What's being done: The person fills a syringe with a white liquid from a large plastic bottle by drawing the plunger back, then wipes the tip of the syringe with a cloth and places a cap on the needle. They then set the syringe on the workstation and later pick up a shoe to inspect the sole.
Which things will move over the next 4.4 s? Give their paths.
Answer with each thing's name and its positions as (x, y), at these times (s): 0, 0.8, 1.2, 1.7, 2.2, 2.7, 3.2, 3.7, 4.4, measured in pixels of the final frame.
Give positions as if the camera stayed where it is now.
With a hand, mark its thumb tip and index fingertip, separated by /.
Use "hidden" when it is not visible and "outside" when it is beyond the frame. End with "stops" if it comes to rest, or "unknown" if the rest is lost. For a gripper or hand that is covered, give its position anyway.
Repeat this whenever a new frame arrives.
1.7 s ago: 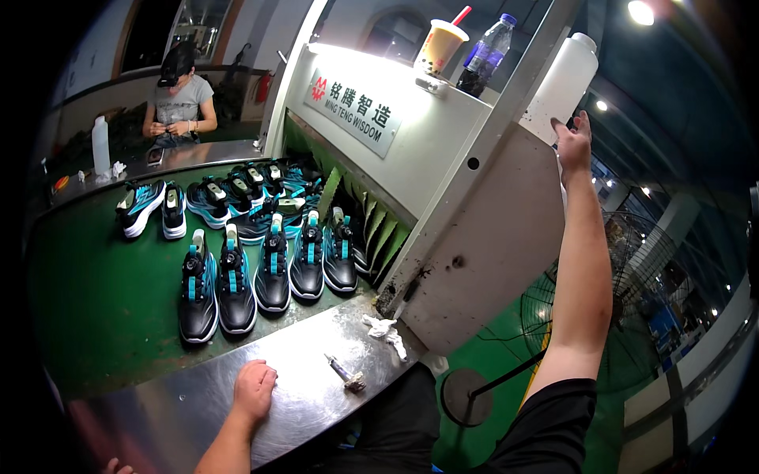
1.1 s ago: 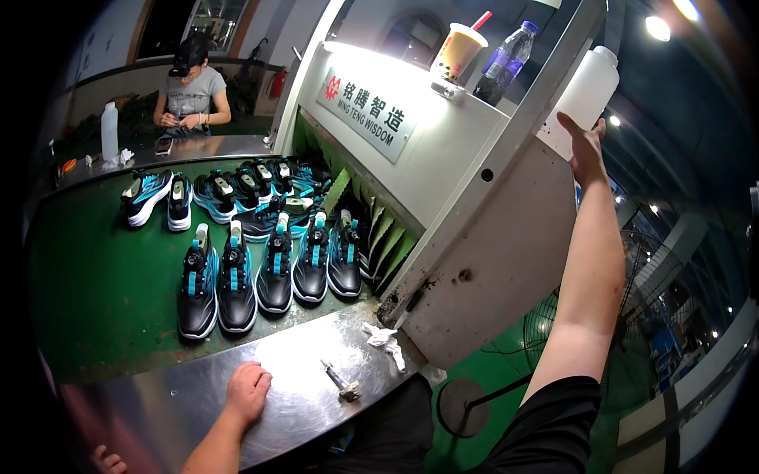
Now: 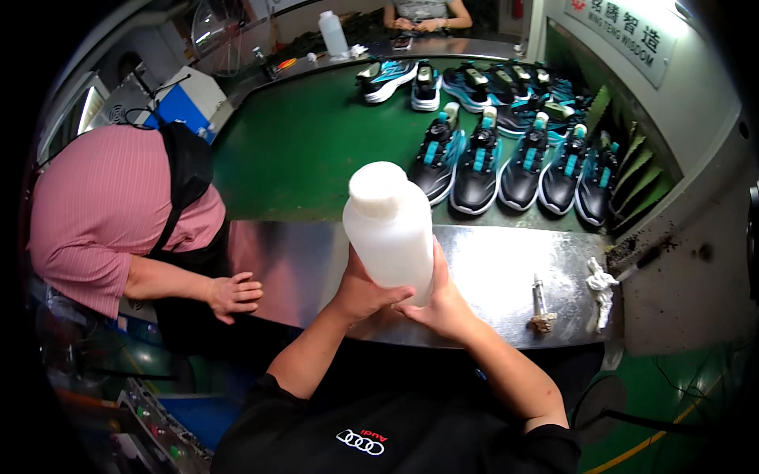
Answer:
large white plastic bottle: (390, 235) (322, 234) (322, 234) (322, 234) (322, 234) (322, 234) (322, 234) (322, 234) (386, 260)
syringe with wrapped flange: (540, 309) (543, 296) (572, 302) (514, 334) (502, 360) (495, 346) (538, 328) (557, 328) (525, 299)
small syringe needle: (535, 277) hidden hidden (517, 306) hidden hidden hidden (520, 282) (520, 282)
left hand: (416, 291)/(397, 221) (336, 326)/(350, 310) (464, 329)/(471, 330) (512, 318)/(525, 311) (512, 326)/(522, 335) (511, 316)/(515, 324) (512, 286)/(518, 275) (322, 314)/(305, 285) (393, 299)/(354, 215)
right hand: (403, 304)/(433, 237) (543, 311)/(549, 286) (572, 312)/(577, 298) (512, 341)/(499, 332) (519, 349)/(496, 357) (502, 338)/(487, 328) (516, 345)/(537, 314) (544, 341)/(547, 313) (519, 312)/(530, 298)

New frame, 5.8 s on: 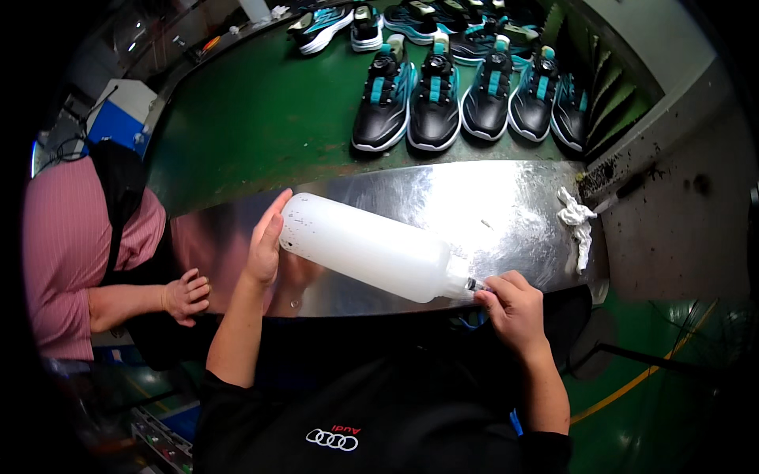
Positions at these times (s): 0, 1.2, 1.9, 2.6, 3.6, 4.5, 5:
large white plastic bottle: (370, 249) (361, 236) (359, 239) (346, 240) (355, 236) (369, 224) (368, 223)
syringe with wrapped flange: (479, 287) (466, 325) (469, 328) (469, 327) (461, 329) (458, 334) (456, 338)
left hand: (282, 215)/(291, 193) (283, 192)/(294, 142) (289, 180)/(298, 128) (281, 175)/(291, 127) (293, 173)/(297, 113) (321, 176)/(317, 92) (321, 169)/(317, 88)
right hand: (479, 294)/(489, 288) (475, 342)/(483, 333) (475, 343)/(488, 336) (476, 342)/(492, 336) (470, 337)/(484, 338) (463, 346)/(457, 323) (460, 347)/(454, 331)

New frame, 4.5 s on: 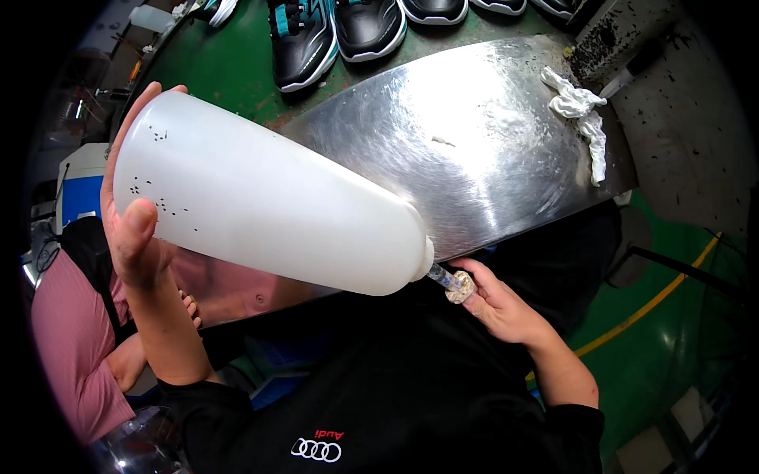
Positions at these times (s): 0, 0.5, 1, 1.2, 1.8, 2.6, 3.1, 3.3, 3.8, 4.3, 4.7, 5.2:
large white plastic bottle: (270, 199) (269, 198) (265, 198) (263, 197) (266, 196) (268, 198) (266, 200) (269, 199) (269, 195) (268, 194) (270, 196) (300, 219)
syringe with wrapped flange: (452, 282) (453, 285) (455, 285) (458, 284) (453, 283) (451, 280) (450, 281) (451, 280) (448, 279) (448, 278) (451, 275) (455, 252)
left hand: (143, 205)/(156, 91) (137, 200)/(156, 86) (129, 204)/(149, 86) (132, 206)/(150, 87) (142, 199)/(161, 83) (149, 197)/(168, 80) (149, 206)/(162, 86) (148, 202)/(163, 85) (144, 196)/(160, 87) (144, 188)/(161, 87) (148, 184)/(170, 96) (265, 255)/(250, 188)
right hand: (460, 296)/(450, 267) (458, 297)/(451, 275) (458, 298)/(460, 299) (461, 296)/(463, 299) (470, 294)/(469, 296) (451, 301)/(451, 269) (451, 299)/(451, 275) (451, 300)/(452, 273) (461, 297)/(456, 285) (458, 293)/(452, 278) (463, 289)/(459, 280) (483, 267)/(496, 255)

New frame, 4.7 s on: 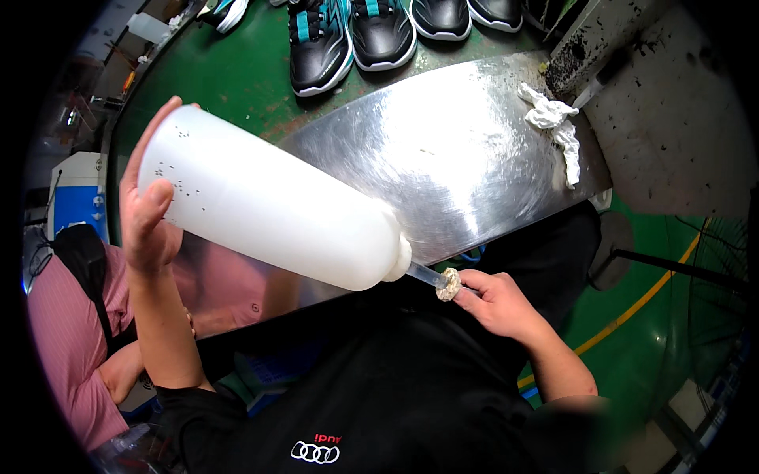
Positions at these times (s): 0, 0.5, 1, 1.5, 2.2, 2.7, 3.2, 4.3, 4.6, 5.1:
large white plastic bottle: (273, 203) (297, 228) (293, 232) (203, 175) (220, 175) (247, 154) hidden hidden hidden hidden
syringe with wrapped flange: (439, 281) (443, 256) (475, 244) (542, 224) (251, 295) (233, 262) (246, 296) (240, 255) (257, 239) (274, 260)
crumpled white cloth: (553, 122) (553, 122) (553, 122) (553, 122) (553, 122) (553, 122) (553, 122) (553, 122) (549, 124) (571, 119)
left hand: (160, 183)/(179, 104) (261, 263)/(250, 198) (286, 255)/(276, 191) (256, 217)/(211, 165) (208, 280)/(239, 275) (200, 233)/(233, 213) (206, 262)/(253, 280) (205, 214)/(241, 233) (223, 184)/(262, 204) (250, 211)/(286, 225)
right hand: (451, 293)/(447, 286) (469, 268)/(480, 257) (507, 264)/(516, 248) (550, 243)/(536, 224) (311, 308)/(298, 277) (288, 238)/(313, 134) unknown

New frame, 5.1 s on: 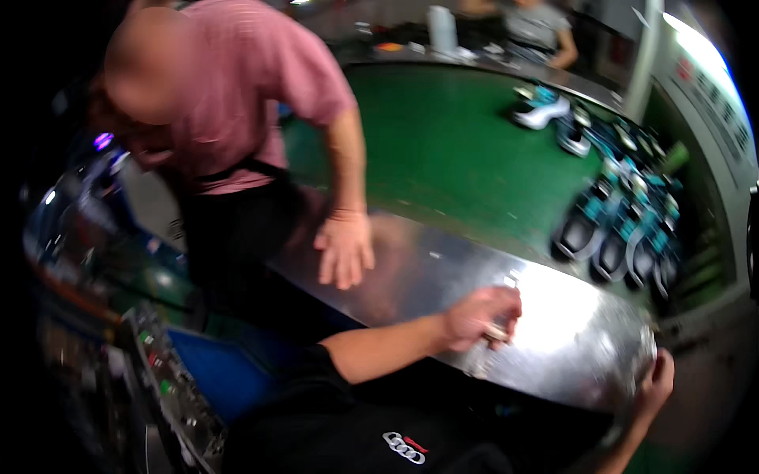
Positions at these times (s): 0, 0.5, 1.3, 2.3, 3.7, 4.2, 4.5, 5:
syringe with wrapped flange: (496, 326) (526, 339) (497, 330) (491, 332) (479, 332) (471, 322) (468, 312) (464, 303)
crumpled white cloth: (644, 353) (546, 351) (516, 350) (511, 361) (501, 359) (500, 353) (494, 346) (495, 334)
left hand: (514, 294)/(516, 316) (540, 348)/(557, 323) (519, 342)/(523, 333) (510, 339)/(516, 336) (503, 342)/(506, 340) (487, 308)/(495, 313) (485, 298)/(493, 304) (480, 279)/(485, 286)
right hand: (656, 360)/(657, 356) (571, 359)/(573, 350) (520, 352)/(522, 340) (533, 351)/(525, 347) (512, 350)/(513, 349) (523, 349)/(518, 347) (521, 352)/(515, 350) (507, 355)/(500, 345)

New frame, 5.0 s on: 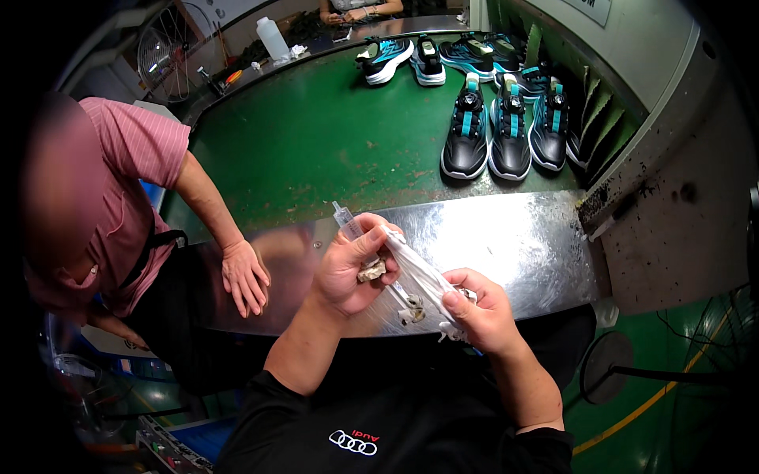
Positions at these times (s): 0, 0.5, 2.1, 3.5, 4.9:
syringe with wrapped flange: (368, 261) (393, 291) (348, 266) (366, 265) (325, 265)
crumpled white cloth: (425, 278) (440, 294) (398, 277) (412, 284) (367, 259)
left hand: (372, 230)/(382, 235) (386, 284)/(426, 259) (360, 244)/(369, 240) (386, 260)/(391, 247) (332, 243)/(338, 235)
right hand: (444, 294)/(434, 287) (454, 287)/(449, 284) (432, 295)/(416, 285) (440, 294)/(450, 302) (420, 276)/(419, 273)

